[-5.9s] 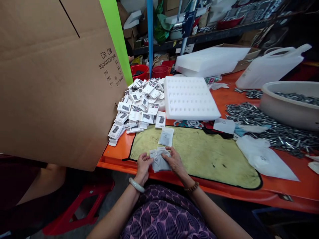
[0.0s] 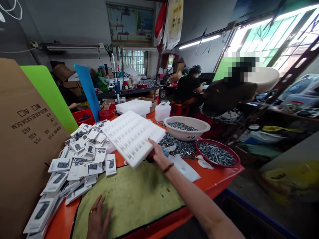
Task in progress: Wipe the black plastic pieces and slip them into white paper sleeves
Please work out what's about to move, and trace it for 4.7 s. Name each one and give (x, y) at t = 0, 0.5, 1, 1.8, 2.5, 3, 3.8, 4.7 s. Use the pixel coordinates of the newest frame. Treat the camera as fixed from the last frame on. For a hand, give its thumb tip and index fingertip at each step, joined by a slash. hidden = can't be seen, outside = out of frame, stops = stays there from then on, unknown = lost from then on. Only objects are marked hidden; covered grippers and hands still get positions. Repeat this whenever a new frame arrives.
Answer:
white foam tray with slots: (133, 136) (186, 122) (185, 124) stops
left hand: (107, 209)/(104, 199) (115, 205)/(112, 195) (115, 205)/(112, 195) (115, 205)/(112, 196) (114, 204)/(111, 196) (114, 205)/(112, 197) (114, 204)/(112, 195) (93, 221)/(94, 203)
right hand: (149, 139)/(150, 139) (199, 119)/(200, 122) (176, 141)/(178, 140) (167, 142)/(167, 142) (184, 169)/(179, 164) (187, 165)/(185, 160) (165, 190)/(163, 183) unknown

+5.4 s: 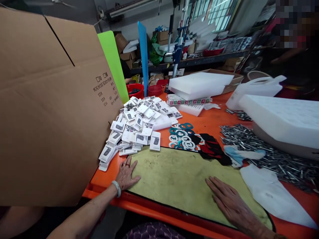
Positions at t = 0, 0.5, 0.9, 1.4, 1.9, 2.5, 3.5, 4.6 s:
left hand: (137, 177)/(137, 161) (138, 177)/(136, 161) (136, 181)/(134, 165) (147, 174)/(147, 161) stops
right hand: (213, 196)/(205, 181) (213, 195)/(205, 180) (214, 189)/(210, 173) (205, 161)/(206, 158) (206, 161)/(207, 157) (199, 140)/(199, 136) unknown

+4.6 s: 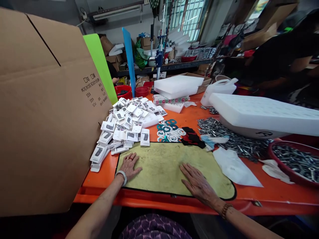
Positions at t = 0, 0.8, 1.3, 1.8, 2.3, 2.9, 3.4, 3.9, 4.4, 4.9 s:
left hand: (140, 168)/(139, 157) (139, 166)/(138, 157) (138, 167)/(137, 156) (138, 166)/(137, 156) (138, 167)/(138, 157) (138, 167)/(138, 156) (139, 167)/(138, 157) (133, 176)/(133, 165) (121, 178)/(121, 175) (124, 174)/(123, 171)
right hand: (183, 180)/(179, 167) (183, 181)/(180, 167) (183, 182)/(181, 168) (183, 183)/(182, 169) (183, 183)/(181, 169) (183, 183)/(181, 168) (184, 181)/(181, 168) (184, 178)/(182, 165) (157, 155)/(159, 148) (138, 140)/(140, 131)

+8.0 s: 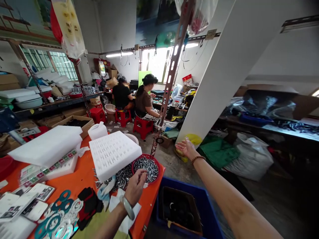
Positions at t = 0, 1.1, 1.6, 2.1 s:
stack of black plastic pieces: hidden (183, 123) (198, 139) (132, 224)
right hand: (186, 137)/(182, 139) (188, 115)/(184, 120) (207, 136)/(200, 134) (143, 211)/(138, 207)

